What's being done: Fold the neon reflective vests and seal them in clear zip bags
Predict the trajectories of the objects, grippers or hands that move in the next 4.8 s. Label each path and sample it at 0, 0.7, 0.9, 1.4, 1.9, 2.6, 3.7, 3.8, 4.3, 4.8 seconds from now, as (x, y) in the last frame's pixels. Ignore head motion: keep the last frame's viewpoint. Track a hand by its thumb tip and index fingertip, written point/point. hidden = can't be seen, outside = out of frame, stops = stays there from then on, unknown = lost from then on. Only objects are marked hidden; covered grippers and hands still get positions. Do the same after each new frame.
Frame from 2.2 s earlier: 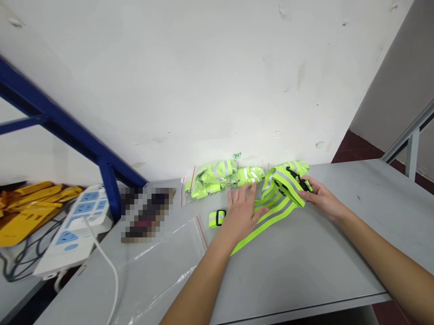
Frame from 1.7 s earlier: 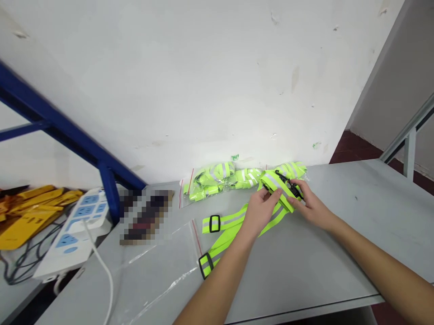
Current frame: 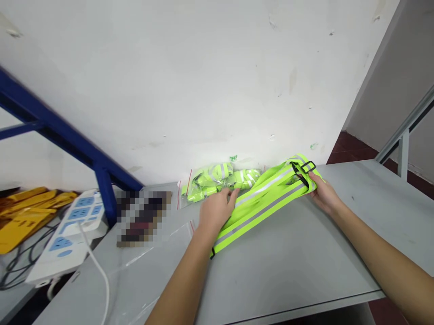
neon reflective strap vest with black buckles: (266, 200) (277, 201) (285, 209) (287, 215) (294, 213) (283, 216) (282, 216) (280, 216) (278, 213) (274, 221)
left hand: (238, 189)/(233, 200) (255, 217)/(243, 199) (257, 219)/(249, 198) (257, 219)/(249, 198) (302, 213)/(290, 190) (327, 218)/(320, 220) (321, 206)/(322, 192) (312, 199)/(312, 184) (305, 198)/(307, 200) (325, 225)/(314, 204)
right hand: (308, 172)/(300, 176) (317, 178)/(314, 184) (328, 191)/(325, 199) (325, 207)/(324, 206) (332, 200)/(327, 192) (332, 203)/(331, 193) (332, 207)/(331, 197) (331, 207)/(331, 197) (328, 210)/(329, 198) (325, 216)/(318, 200)

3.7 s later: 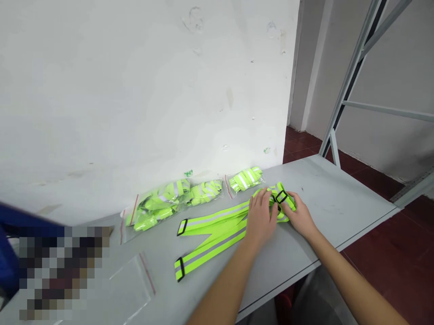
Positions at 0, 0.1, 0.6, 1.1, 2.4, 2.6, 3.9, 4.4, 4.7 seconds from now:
neon reflective strap vest with black buckles: (241, 223) (239, 224) (239, 221) (236, 230) (244, 231) (244, 231) (224, 231) (226, 225) (222, 227)
left hand: (273, 205)/(273, 192) (267, 200)/(266, 186) (261, 201)/(265, 201) (279, 221)/(272, 204) (256, 241)/(261, 231) (257, 240)/(261, 232) (223, 233)/(230, 236) (234, 252)/(235, 226) (231, 243)/(233, 230)
right hand: (284, 203)/(285, 194) (283, 204)/(285, 194) (282, 207)/(283, 196) (280, 213)/(274, 200) (272, 240)/(262, 235) (285, 241)/(260, 231) (233, 266)/(230, 233) (236, 255)/(239, 230) (234, 239)/(239, 228)

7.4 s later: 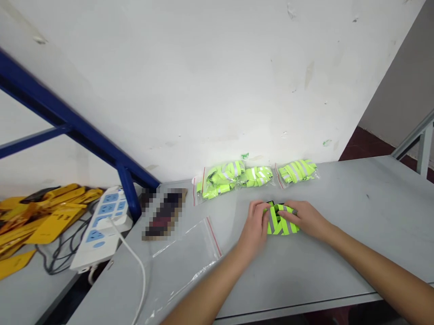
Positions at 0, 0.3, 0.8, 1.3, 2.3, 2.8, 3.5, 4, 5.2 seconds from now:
neon reflective strap vest with black buckles: (281, 219) (281, 223) (280, 221) (284, 221) (277, 213) (279, 210) (280, 207) (285, 207) (282, 204)
empty clear zip bag with red seal: (180, 262) (180, 262) (180, 262) (180, 262) (186, 266) (228, 224) (229, 217) stops
left hand: (266, 212)/(271, 207) (272, 214)/(277, 212) (282, 232)/(277, 217) (279, 216)/(273, 225) (222, 231)/(215, 220) (275, 221)/(261, 198) (282, 216)/(281, 197) (283, 224)/(282, 200) (273, 207)/(273, 193)
right hand: (280, 211)/(287, 218) (283, 218)/(276, 209) (279, 230)/(275, 218) (285, 199)/(281, 195) (277, 223)/(274, 200) (278, 220)/(277, 198) (282, 218)/(276, 194) (296, 216)/(285, 192) (286, 212)/(285, 198)

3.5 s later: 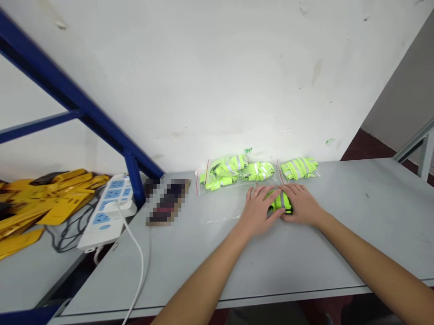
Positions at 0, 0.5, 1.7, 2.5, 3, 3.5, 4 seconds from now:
left hand: (282, 209)/(282, 191) (282, 217)/(282, 195) (274, 201)/(275, 186) (282, 203)/(286, 202) (280, 200)/(281, 198) (271, 196)/(269, 181) (272, 192)/(273, 191)
right hand: (281, 212)/(277, 188) (295, 211)/(286, 187) (286, 207)/(286, 193) (282, 206)/(285, 195) (282, 210)/(283, 203) (284, 203)/(285, 200) (284, 210)/(285, 206)

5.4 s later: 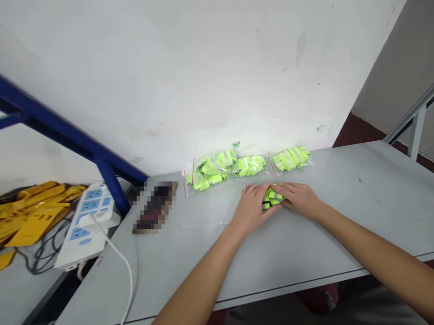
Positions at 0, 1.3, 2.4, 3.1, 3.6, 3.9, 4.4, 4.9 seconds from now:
neon reflective strap vest with black buckles: (273, 197) (271, 195) (263, 199) (276, 197) (276, 197) (272, 197) (268, 193) (271, 193)
left hand: (280, 207)/(274, 186) (241, 178)/(241, 179) (248, 179)/(248, 176) (271, 205)/(282, 196) (275, 202)/(281, 197) (273, 199)/(277, 196) (280, 209)/(266, 180) (271, 195)/(275, 196)
right hand: (279, 198)/(271, 189) (289, 188)/(271, 187) (287, 197)/(267, 194) (284, 194)/(276, 190) (275, 200)/(267, 182) (275, 200)/(266, 190) (280, 195)/(273, 197) (277, 206)/(278, 213)

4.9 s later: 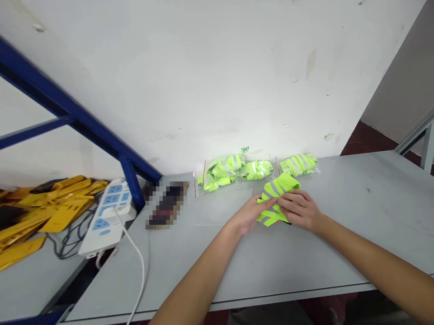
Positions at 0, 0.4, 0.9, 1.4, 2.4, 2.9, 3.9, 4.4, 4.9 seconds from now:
neon reflective strap vest with black buckles: (277, 198) (267, 184) (284, 192) (286, 198) (283, 196) (283, 197) (286, 197) (280, 195) (277, 200)
empty clear zip bag with red seal: (224, 208) (224, 208) (224, 208) (224, 208) (223, 210) (230, 210) (241, 205) (236, 200) (232, 212)
left hand: (278, 200)/(281, 201) (270, 188)/(268, 182) (283, 206)/(283, 193) (273, 203)/(279, 189) (253, 190)/(246, 200) (254, 207)/(253, 215) (278, 205)/(277, 210) (267, 199)/(265, 200) (256, 203)/(257, 212)
right hand: (283, 211)/(283, 218) (276, 206)/(278, 178) (276, 207)/(277, 188) (284, 200)/(284, 195) (301, 195)/(285, 193) (296, 198)/(284, 193) (287, 202)/(277, 202) (294, 196)/(277, 192) (288, 204)/(274, 198)

